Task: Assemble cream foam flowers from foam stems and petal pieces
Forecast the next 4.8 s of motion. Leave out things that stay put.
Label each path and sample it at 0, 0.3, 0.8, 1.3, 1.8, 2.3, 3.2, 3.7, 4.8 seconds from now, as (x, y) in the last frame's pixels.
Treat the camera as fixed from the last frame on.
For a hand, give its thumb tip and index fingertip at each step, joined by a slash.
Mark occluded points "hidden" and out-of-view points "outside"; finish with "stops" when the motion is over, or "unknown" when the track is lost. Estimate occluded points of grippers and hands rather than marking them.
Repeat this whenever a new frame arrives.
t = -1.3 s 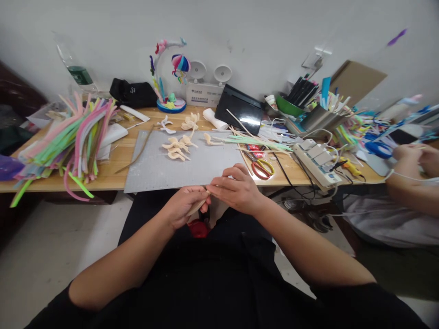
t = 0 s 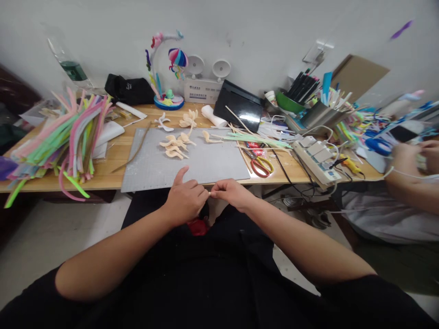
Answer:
cream petal piece with stem: (209, 194) (207, 193) (207, 193) (206, 195) (202, 184) (206, 178) (216, 182) (217, 181) (208, 191)
left hand: (205, 196)/(203, 202) (204, 195)/(204, 203) (202, 196)/(202, 201) (207, 199)/(205, 207) (202, 187)/(201, 184) (207, 189)/(209, 195) (213, 197)/(217, 205) (213, 196)/(211, 209) (207, 199)/(208, 211)
right hand: (210, 194)/(212, 198) (214, 196)/(210, 189) (211, 188)/(209, 195) (212, 194)/(211, 196) (213, 187)/(213, 190) (209, 181)/(209, 186) (208, 180)/(211, 195) (205, 185)/(210, 196) (207, 180)/(208, 196)

